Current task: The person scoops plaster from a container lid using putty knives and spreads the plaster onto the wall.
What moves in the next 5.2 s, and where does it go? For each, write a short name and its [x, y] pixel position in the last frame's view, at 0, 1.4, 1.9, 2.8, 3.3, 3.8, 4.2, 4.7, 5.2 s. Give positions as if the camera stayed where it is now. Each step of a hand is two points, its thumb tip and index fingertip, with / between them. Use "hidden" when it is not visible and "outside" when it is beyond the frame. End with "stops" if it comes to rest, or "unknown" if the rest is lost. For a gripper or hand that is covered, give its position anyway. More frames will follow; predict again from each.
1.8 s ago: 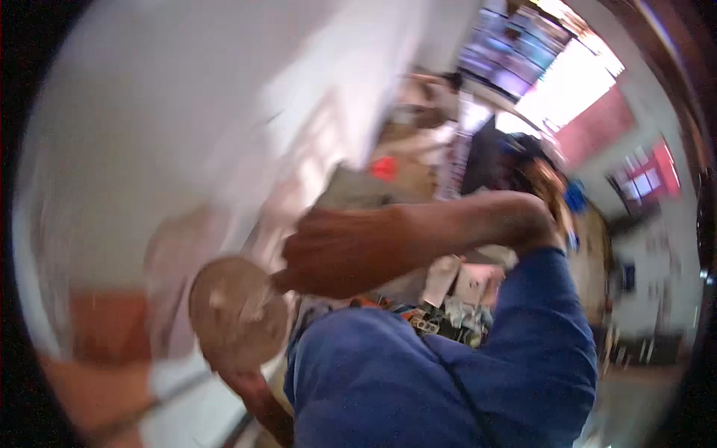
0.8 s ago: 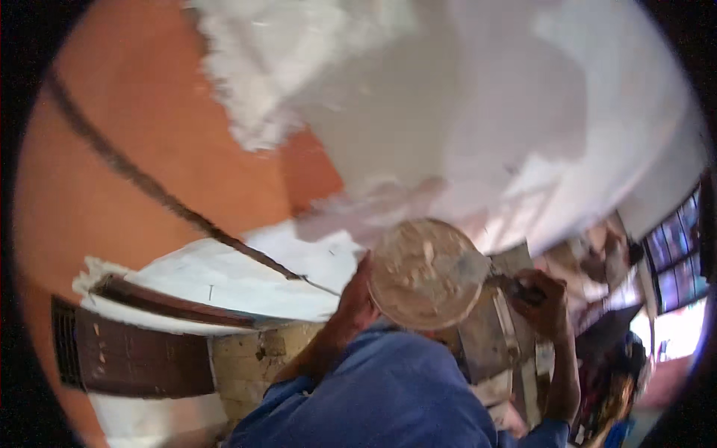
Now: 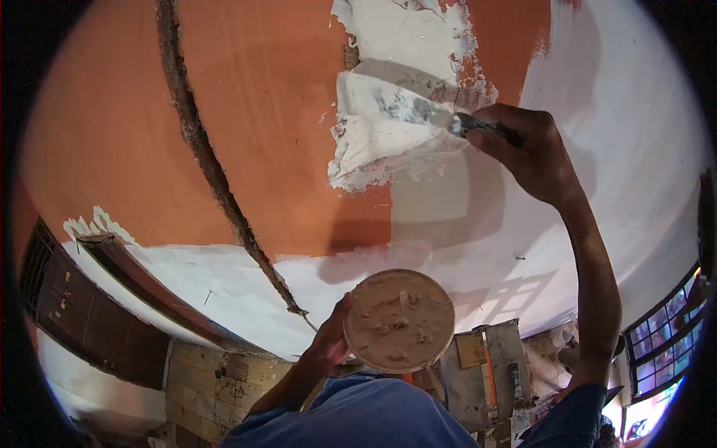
round plaster container: [399, 320] hidden hidden [352, 330] [342, 341] [342, 341] [350, 336] [358, 331] [357, 332]
wide putty knife with gray handle: [439, 116] [433, 50] [444, 75] [322, 157] [299, 125] [267, 175] [398, 153] [385, 98] [366, 140]
right hand: [478, 133]/[475, 124] [467, 50]/[461, 38] [486, 86]/[481, 74] [307, 193]/[298, 176] [279, 146]/[275, 134] [255, 205]/[250, 191] [400, 193]/[397, 180] [402, 162]/[402, 113] [370, 210]/[388, 152]

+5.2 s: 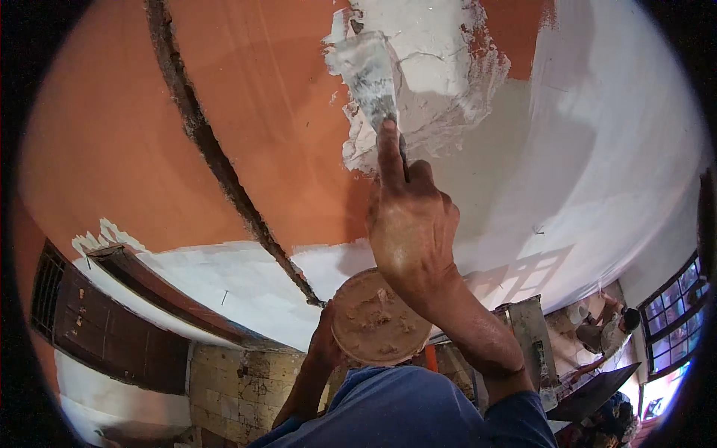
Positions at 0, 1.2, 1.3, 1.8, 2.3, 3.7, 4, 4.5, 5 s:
wide putty knife with gray handle: [381, 112] [397, 133] [387, 164] [401, 151] [412, 135] [377, 135] [386, 90] [380, 134] [370, 77]
left hand: [343, 308]/[354, 293] [341, 314]/[337, 294] [343, 313]/[340, 293] [330, 295]/[356, 286] [327, 296]/[353, 287] [347, 312]/[343, 292] stops
right hand: [390, 188]/[405, 123] [397, 201]/[412, 147] [393, 227]/[408, 177] [405, 225]/[418, 175] [409, 201]/[424, 159] [384, 191]/[393, 147] [385, 159]/[402, 105] [383, 188]/[395, 144] [371, 143]/[386, 90]

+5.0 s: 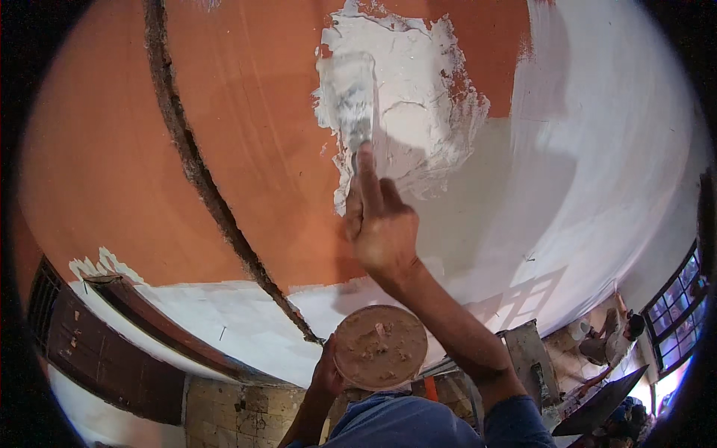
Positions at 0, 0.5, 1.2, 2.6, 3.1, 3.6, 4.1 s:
round plaster container: [380, 347] [378, 349] [375, 349] [471, 357] [496, 368] [499, 374] [511, 377]
wide putty knife with gray handle: [358, 132] [384, 159] [378, 225] [562, 381] [564, 371] [546, 357] [557, 352]
left hand: [344, 347]/[338, 330] [338, 347]/[341, 332] [340, 341]/[348, 325] [421, 331]/[437, 334] [461, 362]/[463, 333] [471, 344]/[474, 355] [488, 347]/[491, 350]
right hand: [362, 192]/[372, 145] [390, 226]/[397, 174] [388, 279]/[390, 235] [545, 401]/[543, 394] [542, 390]/[555, 389] [537, 386]/[547, 380] [556, 380]/[560, 375]

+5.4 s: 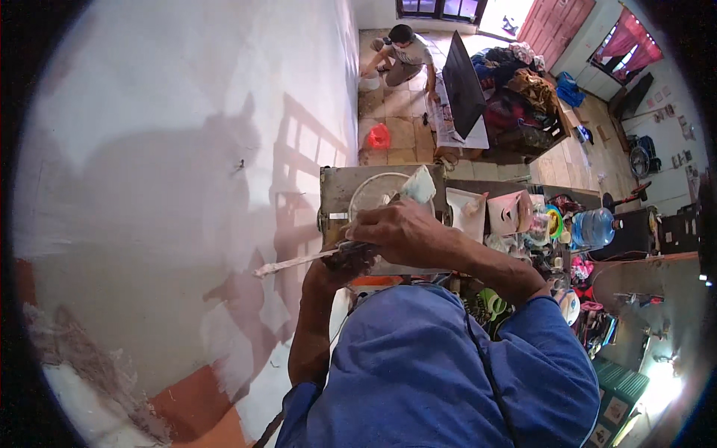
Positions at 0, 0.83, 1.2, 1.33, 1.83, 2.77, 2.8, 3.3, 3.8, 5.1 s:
wide putty knife with gray handle: [314, 258] [370, 216] [408, 160] [390, 162] [344, 176] [409, 176] [408, 176] [431, 181] [414, 192] [400, 206]
narrower putty knife with dark handle: [403, 197] [361, 188] [342, 205] [334, 216] [332, 232] [364, 215] [365, 216] [346, 214] [335, 231] [344, 245]
left hand: [370, 248]/[368, 229] [357, 197]/[363, 199] [350, 221]/[352, 223] [340, 233]/[351, 241] [333, 258]/[348, 264] [357, 237]/[373, 242] [357, 237]/[372, 243] [344, 237]/[352, 235] [336, 252]/[326, 236] [343, 267]/[329, 253]
right hand: [373, 240]/[355, 232] [391, 231]/[385, 217] [407, 193]/[411, 198] [397, 189]/[402, 200] [361, 204]/[363, 213] [417, 198]/[417, 191] [419, 199]/[418, 192] [444, 198]/[438, 202] [437, 199]/[447, 211] [419, 212]/[424, 222]

